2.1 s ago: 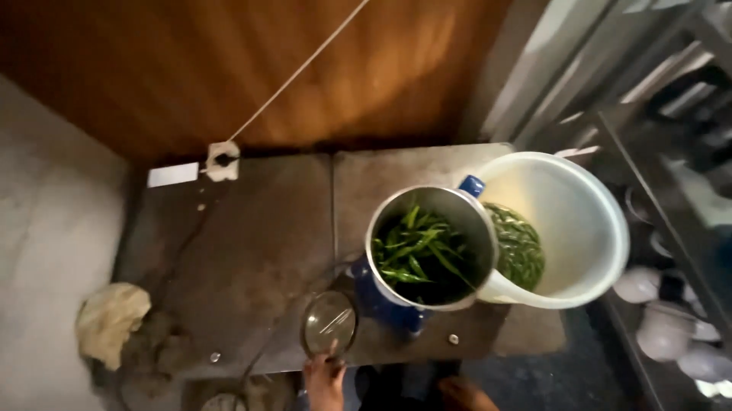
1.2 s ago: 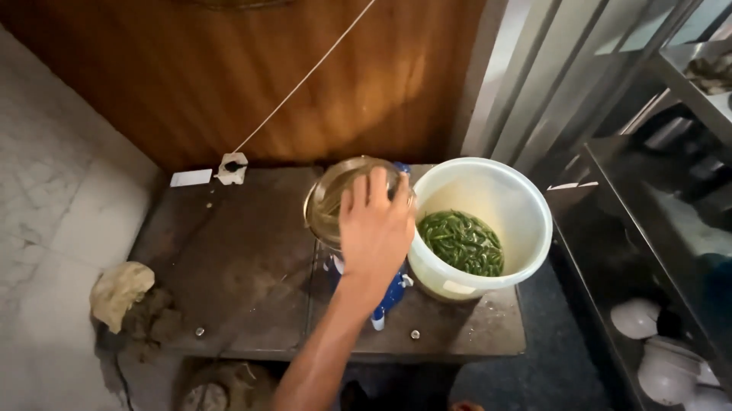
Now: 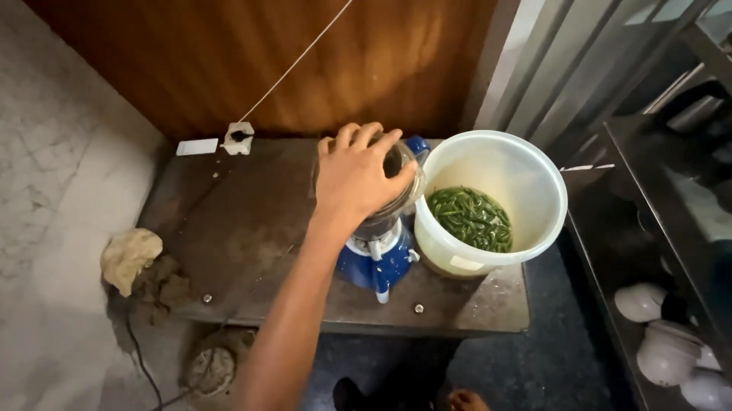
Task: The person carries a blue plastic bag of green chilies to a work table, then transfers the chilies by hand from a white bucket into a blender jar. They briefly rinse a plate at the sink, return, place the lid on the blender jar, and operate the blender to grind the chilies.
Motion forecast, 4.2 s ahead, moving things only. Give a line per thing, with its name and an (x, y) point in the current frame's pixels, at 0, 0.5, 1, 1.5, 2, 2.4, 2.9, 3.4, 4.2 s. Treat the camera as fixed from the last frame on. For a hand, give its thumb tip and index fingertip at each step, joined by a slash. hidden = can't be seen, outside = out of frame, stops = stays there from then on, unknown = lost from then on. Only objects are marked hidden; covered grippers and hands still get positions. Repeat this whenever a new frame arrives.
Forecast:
clear blender jar lid: (368, 178) (353, 172) (352, 163) (347, 168) (379, 177) (377, 176) (380, 177) stops
white plastic bucket of green chilies: (487, 205) (487, 205) (468, 189) (499, 188) stops
left hand: (411, 168)/(393, 133) (398, 169)/(386, 132) (394, 167)/(375, 139) (395, 159)/(366, 139) (413, 197)/(406, 156) (413, 200)/(409, 157) (414, 199)/(410, 158) (417, 198)/(412, 157) (419, 199)/(416, 157)
right hand: (450, 389)/(449, 394) (418, 337)/(413, 334) (466, 241)/(502, 236) (451, 255)/(452, 252) (427, 265)/(429, 262) (424, 256)/(425, 257) stops

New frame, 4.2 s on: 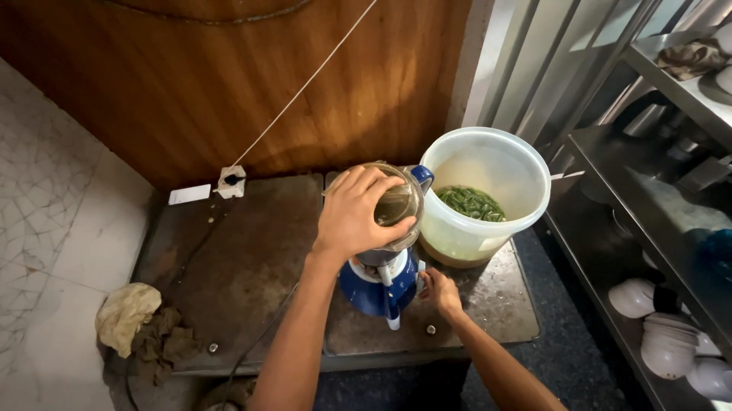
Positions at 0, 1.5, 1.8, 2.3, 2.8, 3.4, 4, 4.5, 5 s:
left hand: (410, 220)/(399, 184) (388, 187)/(396, 187) (380, 181)/(393, 187) (377, 182)/(392, 188) stops

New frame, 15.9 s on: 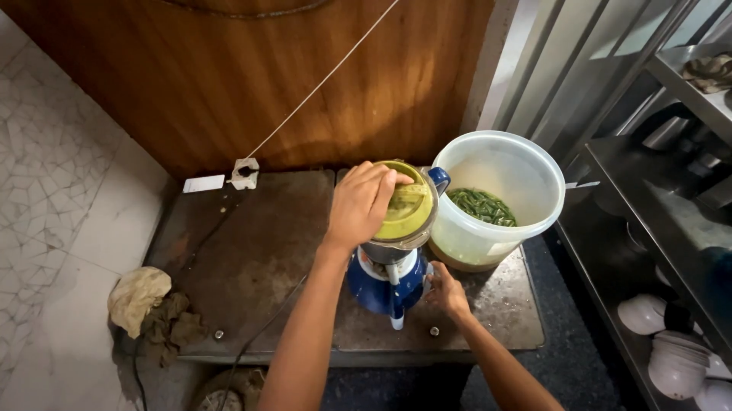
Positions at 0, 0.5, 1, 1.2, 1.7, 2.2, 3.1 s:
left hand: (393, 172)/(405, 181) (395, 171)/(408, 180) (399, 171)/(412, 180) (397, 172)/(411, 181) (402, 173)/(414, 180) (393, 174)/(408, 175) (368, 236)/(355, 198)
right hand: (431, 279)/(431, 264) (433, 282)/(432, 263) (435, 279)/(435, 264) (436, 284)/(434, 264) (437, 285)/(435, 262) (441, 282)/(439, 264) (464, 242)/(463, 233)

